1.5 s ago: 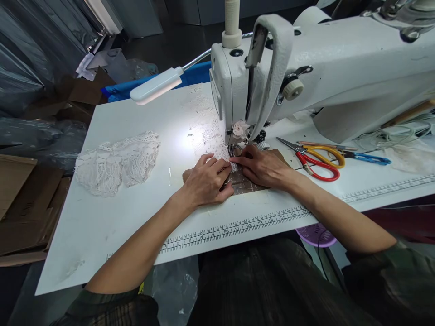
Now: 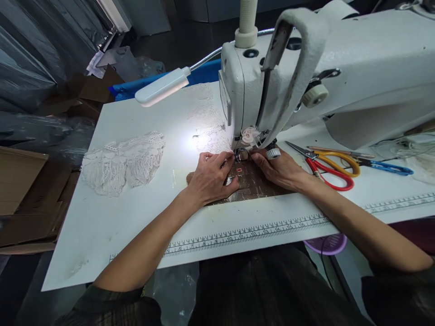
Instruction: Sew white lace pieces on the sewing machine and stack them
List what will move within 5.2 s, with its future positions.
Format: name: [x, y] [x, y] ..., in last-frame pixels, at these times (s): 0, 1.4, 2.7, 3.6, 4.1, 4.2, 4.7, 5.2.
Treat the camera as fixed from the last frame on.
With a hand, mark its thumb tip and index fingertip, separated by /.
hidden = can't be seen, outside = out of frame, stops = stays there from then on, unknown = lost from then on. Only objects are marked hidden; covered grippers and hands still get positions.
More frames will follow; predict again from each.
white lace piece: [216, 142] [215, 132] stops
white lace piece: [125, 164] [131, 168] [238, 218] [226, 190] stops
left hand: [237, 178]/[238, 161] [128, 158]/[130, 162] [216, 195]/[219, 182] [233, 189]/[219, 166] [225, 184]/[212, 164] stops
right hand: [253, 153]/[249, 160] [252, 172]/[248, 161] [261, 216]/[267, 215] [233, 175]/[230, 171] [244, 178]/[232, 167] [246, 178]/[234, 167] [247, 183]/[234, 176] [251, 192]/[236, 190]

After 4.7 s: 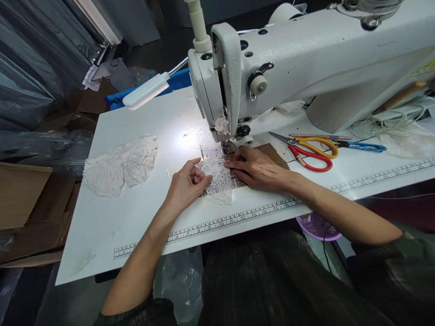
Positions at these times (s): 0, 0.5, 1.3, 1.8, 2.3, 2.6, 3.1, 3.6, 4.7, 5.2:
white lace piece: [217, 179] [216, 179] [220, 181] [221, 179] [221, 174] [220, 173] [221, 171] [220, 168] [219, 159] [217, 161]
left hand: [213, 177]/[203, 159] [212, 176]/[203, 159] [215, 175]/[216, 170] [222, 174]/[223, 161] [224, 170]/[224, 156] [224, 170]/[225, 156] [224, 170]/[226, 165] [223, 166]/[225, 158] [220, 169]/[221, 166] [223, 170]/[222, 172]
right hand: [234, 173]/[223, 168] [238, 181]/[225, 181] [237, 181]/[224, 180] [236, 179]/[224, 176] [236, 174]/[224, 173] [236, 173]/[224, 172] [236, 173]/[225, 173] [235, 168]/[222, 163] [242, 161]/[231, 151] [229, 179]/[230, 171]

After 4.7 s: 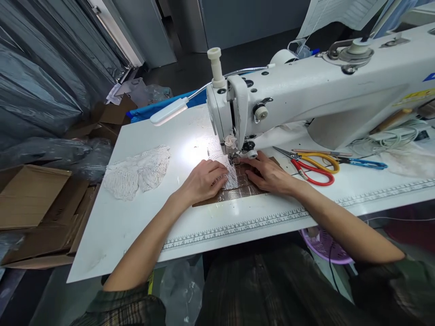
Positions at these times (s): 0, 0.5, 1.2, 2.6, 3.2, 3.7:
white lace piece: [226, 169] [223, 171] [225, 167] [222, 164] [218, 160] [216, 156]
left hand: [226, 179]/[228, 176] [229, 179]/[229, 181] [226, 177]/[228, 178] [232, 191]/[231, 190] [231, 188]/[233, 179] [232, 184]/[233, 173]
right hand: [247, 172]/[237, 163] [235, 188]/[236, 181] [240, 184]/[229, 181] [241, 179]/[232, 177] [242, 175]/[231, 169] [242, 175]/[231, 171]

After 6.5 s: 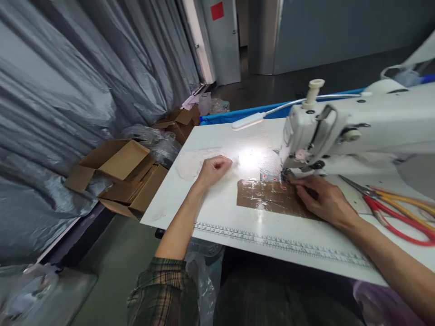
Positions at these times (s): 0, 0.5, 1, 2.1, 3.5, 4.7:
white lace piece: [228, 166] [263, 187] [303, 238] [295, 202] [266, 198] [264, 196]
left hand: [231, 164]/[233, 169] [249, 173]/[248, 174] [308, 215]/[319, 202] [277, 166]/[277, 167] [262, 197]/[261, 176] [260, 189]/[255, 174]
right hand: [299, 189]/[291, 185] [298, 187]/[289, 184] [282, 221]/[294, 226] [305, 189]/[301, 190] [286, 194]/[275, 186] [290, 195]/[276, 189]

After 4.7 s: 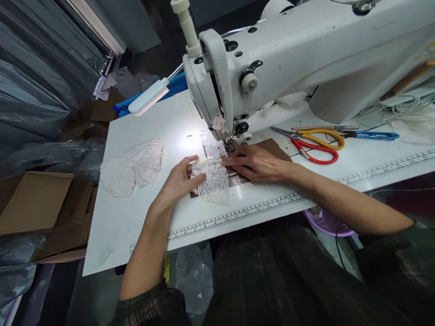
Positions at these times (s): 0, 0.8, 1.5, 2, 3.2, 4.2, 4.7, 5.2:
left hand: [206, 175]/[199, 159] [207, 174]/[197, 156] [208, 175]/[196, 156] [207, 173]/[195, 155] [223, 178]/[225, 165] [223, 196]/[223, 196] [220, 194]/[222, 194] [223, 197]/[222, 199]
right hand: [234, 168]/[222, 167] [236, 168]/[222, 168] [241, 162]/[227, 161] [237, 178]/[224, 180] [238, 177]/[225, 180] [242, 150]/[229, 149] [245, 153]/[231, 154] [237, 169]/[224, 167]

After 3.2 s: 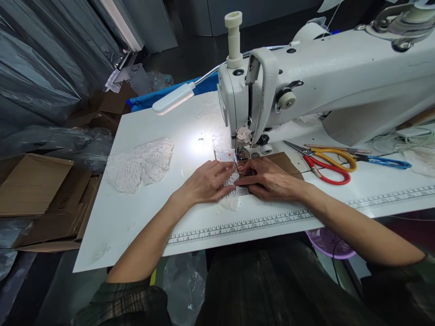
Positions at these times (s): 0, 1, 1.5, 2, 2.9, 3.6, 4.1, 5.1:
white lace piece: [228, 188] [227, 183] [229, 181] [227, 180] [228, 183] [235, 189] [233, 182] [233, 179]
left hand: [233, 186]/[235, 172] [232, 204]/[231, 204] [229, 201]/[232, 201] [232, 205]/[231, 207] [236, 210]/[239, 207] [238, 188]/[241, 174] [235, 176]/[238, 164] [236, 175]/[240, 162]
right hand: [248, 187]/[234, 188] [254, 159]/[240, 157] [257, 163]/[243, 162] [247, 178]/[234, 174] [256, 189]/[239, 189] [254, 190]/[238, 189] [249, 181]/[236, 179] [249, 179]/[237, 179]

